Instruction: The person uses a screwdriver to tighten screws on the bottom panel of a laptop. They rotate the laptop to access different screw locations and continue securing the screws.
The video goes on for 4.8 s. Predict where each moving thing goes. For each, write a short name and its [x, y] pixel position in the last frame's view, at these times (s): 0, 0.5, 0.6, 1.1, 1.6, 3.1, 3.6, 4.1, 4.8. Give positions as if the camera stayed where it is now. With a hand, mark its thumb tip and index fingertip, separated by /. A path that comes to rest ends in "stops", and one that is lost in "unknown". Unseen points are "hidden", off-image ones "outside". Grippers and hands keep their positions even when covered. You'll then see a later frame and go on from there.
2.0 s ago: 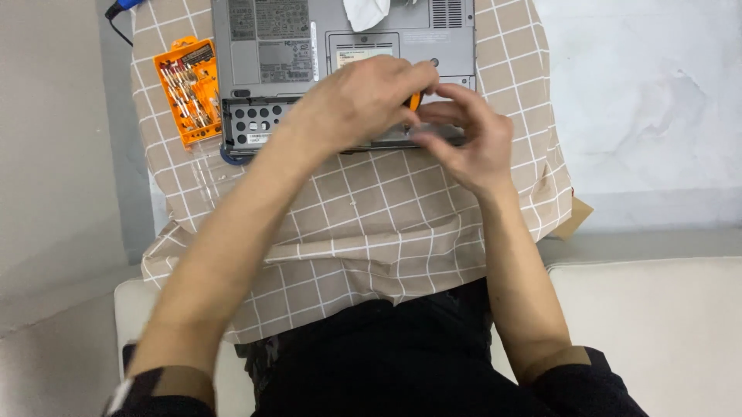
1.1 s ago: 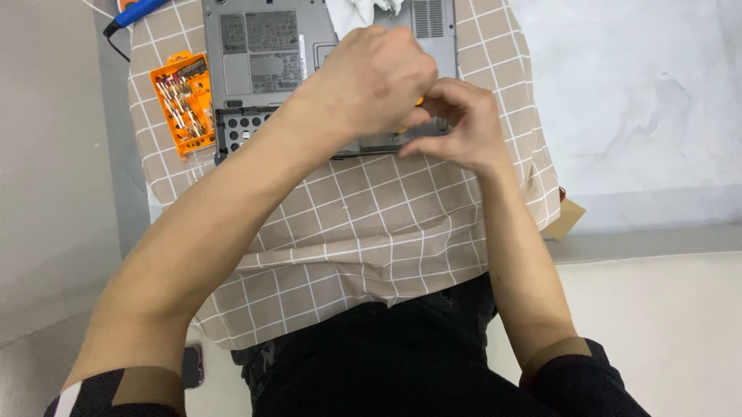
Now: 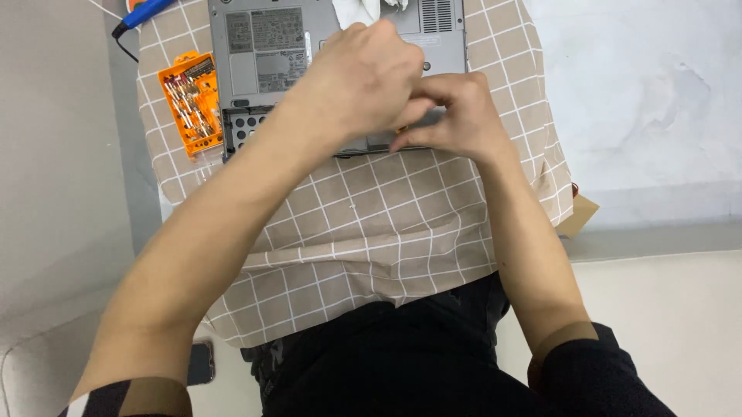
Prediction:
orange and black screwdriver: [403, 124] [418, 103] [415, 104] [414, 102] [413, 103] [372, 86] [376, 91] [369, 94] [346, 100]
left hand: [425, 103]/[392, 81] [403, 114]/[416, 91] [409, 115]/[417, 89] [401, 109]/[422, 89] [402, 111]/[421, 88] [390, 92]/[369, 71] [398, 101]/[376, 76] [391, 98]/[370, 76] [361, 96]/[344, 83]
right hand: [389, 148]/[410, 116] [415, 121]/[408, 126] [413, 121]/[403, 121] [412, 121]/[411, 114] [411, 120]/[411, 114] [395, 139]/[409, 129] [394, 138]/[409, 126] [392, 139]/[404, 128] [390, 145]/[406, 129]

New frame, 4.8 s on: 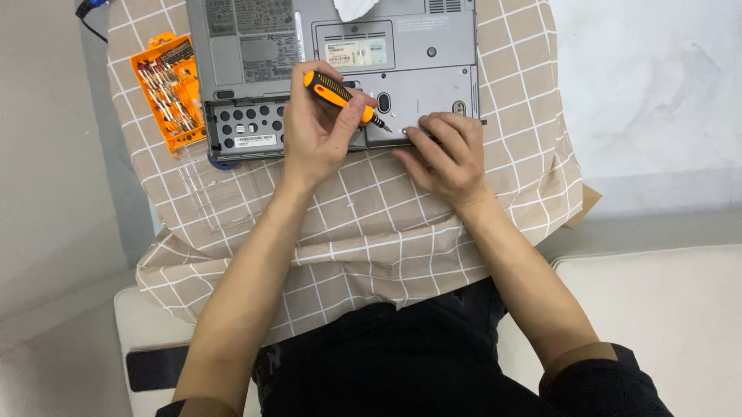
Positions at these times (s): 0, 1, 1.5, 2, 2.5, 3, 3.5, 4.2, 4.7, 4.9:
orange and black screwdriver: [344, 101] [341, 98] [346, 102] [362, 111] [360, 108] [365, 109] [362, 103] [374, 102] [437, 111] [424, 108]
left hand: [361, 97]/[341, 80] [356, 96]/[339, 78] [364, 101]/[342, 80] [385, 117]/[358, 92] [383, 111]/[356, 88] [386, 112]/[360, 91] [386, 106]/[360, 87] [398, 114]/[375, 87] [430, 142]/[444, 100] [427, 136]/[441, 94]
right hand: [392, 148]/[411, 131] [403, 130]/[405, 127] [397, 145]/[414, 128] [392, 154]/[406, 135] [393, 155]/[406, 136] [391, 159]/[411, 135] [391, 160]/[408, 135] [403, 150]/[413, 131] [419, 116]/[445, 89] [423, 102]/[429, 96]

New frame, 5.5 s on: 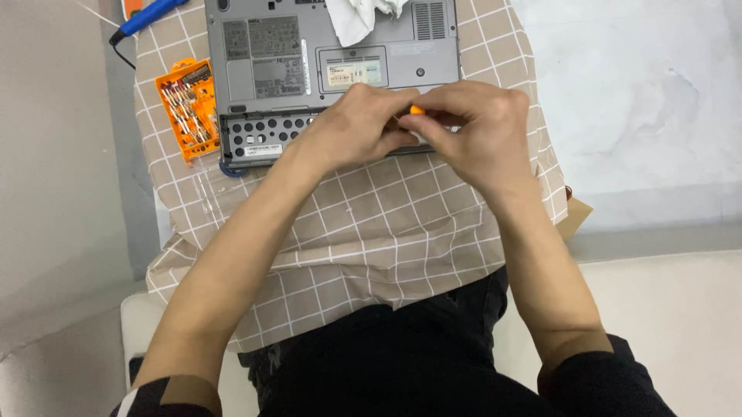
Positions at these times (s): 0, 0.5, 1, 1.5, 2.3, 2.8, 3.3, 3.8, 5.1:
orange and black screwdriver: [414, 114] [419, 125] [395, 134] [402, 136] [399, 121] [402, 119] [362, 102] [358, 110] [377, 100]
left hand: [421, 145]/[420, 122] [419, 149]/[415, 131] [405, 153]/[408, 145] [409, 147]/[413, 130] [403, 139]/[402, 144] [411, 152]/[411, 132] [391, 126]/[389, 106] [382, 119]/[384, 111] [399, 117]/[393, 115]
right hand: [405, 121]/[413, 99] [405, 139]/[416, 101] [393, 142]/[364, 129] [404, 125]/[394, 112] [389, 133]/[407, 111] [402, 129]/[396, 107] [407, 164]/[407, 132] [398, 148]/[397, 141] [398, 145]/[407, 143]

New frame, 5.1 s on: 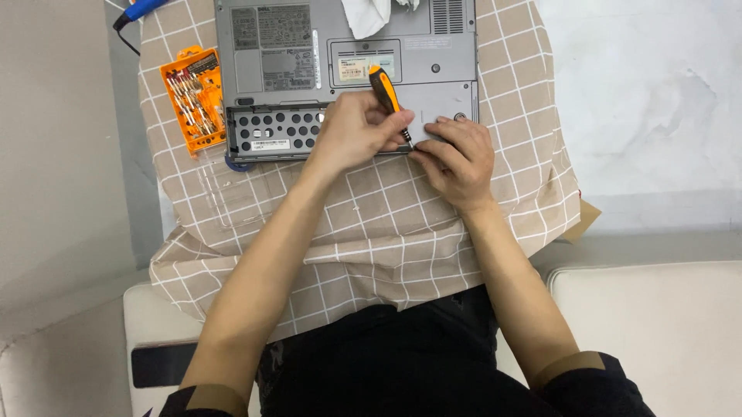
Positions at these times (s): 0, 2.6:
orange and black screwdriver: [390, 100] [355, 82]
right hand: [409, 146]/[419, 145] [401, 106]/[395, 56]

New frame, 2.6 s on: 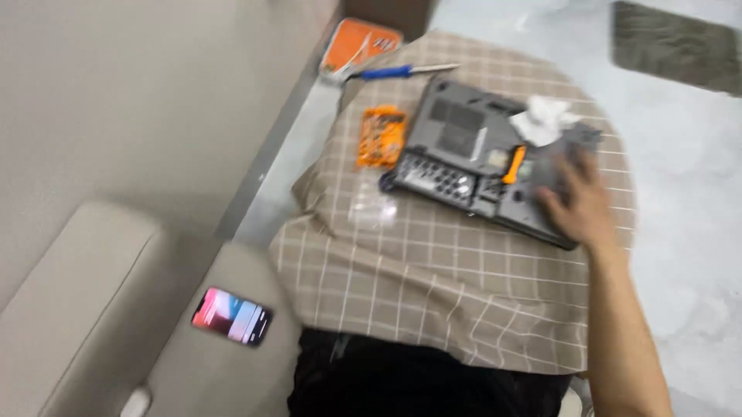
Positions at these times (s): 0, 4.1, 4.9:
orange and black screwdriver: [515, 163] [598, 204] [516, 280]
right hand: [542, 190]/[553, 158] [581, 179]/[579, 201] [521, 250]/[510, 268]

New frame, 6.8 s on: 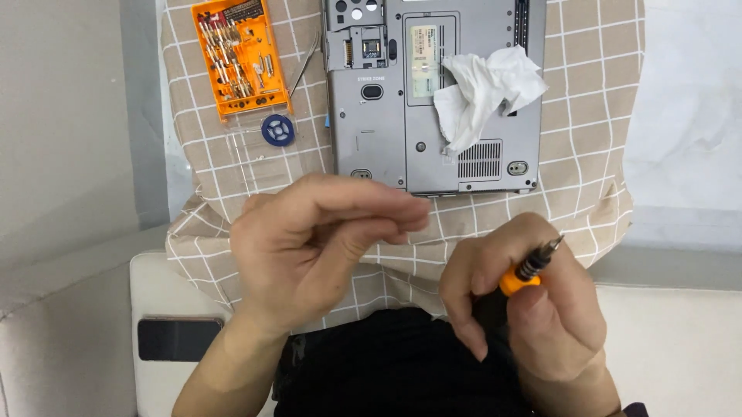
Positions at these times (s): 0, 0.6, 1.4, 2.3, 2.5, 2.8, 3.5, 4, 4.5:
orange and black screwdriver: [517, 279] [523, 292] [493, 243] [477, 206] [470, 202] [497, 166] [451, 163] [500, 133] [339, 158]
left hand: [393, 215]/[397, 196] [468, 224]/[486, 224] [480, 211]/[493, 191] [471, 164]/[483, 145] [464, 155]/[478, 147] [417, 129]/[428, 124] [379, 156]/[373, 140] [371, 154]/[377, 142] [350, 175]/[342, 156]
right hand: [526, 286]/[486, 281] [510, 311]/[485, 295] [465, 250]/[441, 234] [438, 211]/[436, 214] [431, 203]/[428, 199] [446, 170]/[452, 166] [415, 185]/[445, 153] [514, 128]/[488, 105] [384, 192]/[398, 160]

